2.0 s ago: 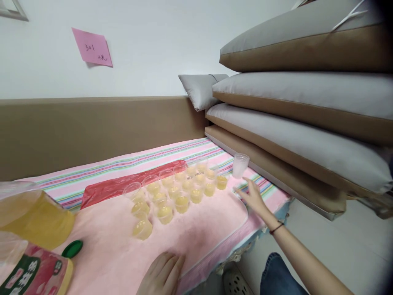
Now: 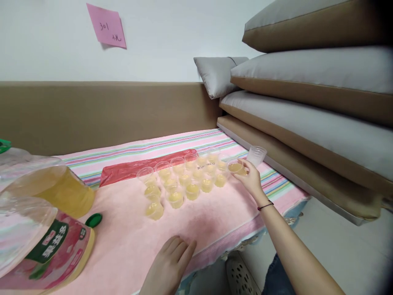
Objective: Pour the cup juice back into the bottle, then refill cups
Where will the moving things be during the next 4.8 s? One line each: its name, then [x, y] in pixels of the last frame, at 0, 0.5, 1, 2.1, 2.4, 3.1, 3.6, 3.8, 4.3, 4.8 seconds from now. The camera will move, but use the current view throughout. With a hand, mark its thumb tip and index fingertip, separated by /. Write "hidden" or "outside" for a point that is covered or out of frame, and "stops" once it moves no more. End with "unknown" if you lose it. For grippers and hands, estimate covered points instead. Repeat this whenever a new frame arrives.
right hand: [233, 172]/[237, 160] [235, 173]/[235, 160] [235, 172]/[234, 159] [236, 171]/[225, 160] [235, 170]/[224, 162] [233, 167]/[221, 162] [237, 167]/[224, 158] [237, 168]/[224, 160] [234, 170]/[223, 157] [234, 170]/[228, 156]

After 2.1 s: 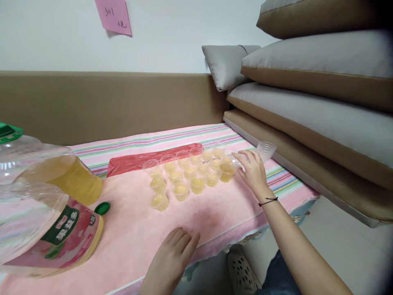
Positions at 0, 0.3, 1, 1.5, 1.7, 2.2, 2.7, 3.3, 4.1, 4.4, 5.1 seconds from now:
clear plastic cup: [239, 161] [238, 160] [237, 158] [238, 157] [238, 158] [238, 158] [239, 160] [277, 134] hidden hidden hidden
right hand: [242, 166]/[232, 154] [242, 165]/[230, 156] [240, 162]/[227, 156] [244, 162]/[231, 152] [244, 163]/[231, 154] [241, 165]/[230, 151] [241, 165]/[236, 150] [274, 136]/[280, 132] unknown

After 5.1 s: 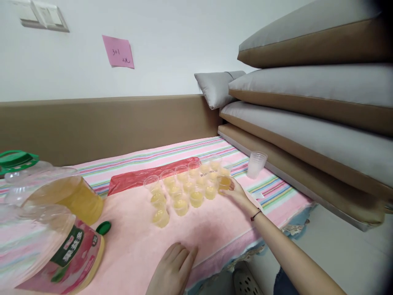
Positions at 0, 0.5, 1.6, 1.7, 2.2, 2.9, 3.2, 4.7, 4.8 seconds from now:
clear plastic cup: [225, 184] [228, 185] [220, 220] [220, 220] [220, 221] [218, 221] [204, 229] outside outside
left hand: [192, 264]/[200, 249] [191, 263]/[198, 250] [189, 266]/[196, 255] [189, 266]/[195, 255] [189, 265]/[196, 254] [186, 262]/[193, 250] [188, 265]/[183, 243] outside outside
right hand: [220, 190]/[223, 177] [223, 188]/[227, 177] [214, 229]/[218, 208] [214, 228]/[217, 208] [214, 231]/[218, 206] [213, 229]/[215, 206] [200, 240]/[201, 209] outside/[20, 220] outside/[2, 211]

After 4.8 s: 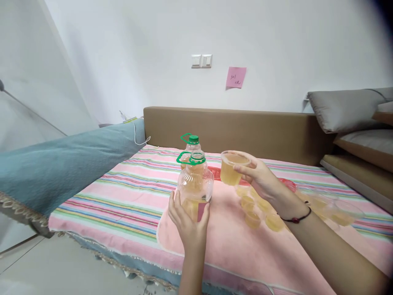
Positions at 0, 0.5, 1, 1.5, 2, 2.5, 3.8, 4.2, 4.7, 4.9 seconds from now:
clear plastic cup: [234, 167] [217, 158] [214, 158] [214, 159] [214, 159] [216, 157] [216, 154] [215, 152] stops
right hand: [230, 166]/[228, 153] [212, 155]/[212, 145] [208, 155]/[209, 146] [208, 157]/[208, 148] [206, 156]/[207, 148] [207, 156]/[207, 147] [207, 156]/[205, 146] stops

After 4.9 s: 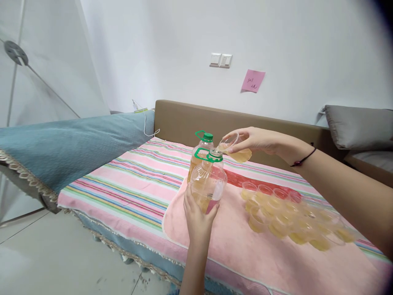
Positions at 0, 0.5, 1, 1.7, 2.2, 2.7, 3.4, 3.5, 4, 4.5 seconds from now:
clear plastic cup: [235, 147] [235, 145] [235, 143] [233, 141] [230, 140] [225, 142] [217, 145] [217, 146] [217, 146] [218, 141]

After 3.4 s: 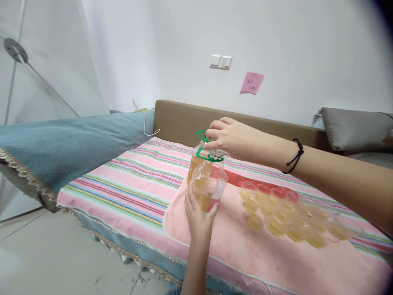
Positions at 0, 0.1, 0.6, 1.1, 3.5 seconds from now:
clear plastic cup: [218, 145] [218, 145] [218, 146] [219, 141] outside
right hand: [217, 146]/[207, 152] [217, 146]/[208, 151] [215, 147]/[209, 152] [213, 160]/[204, 159] outside

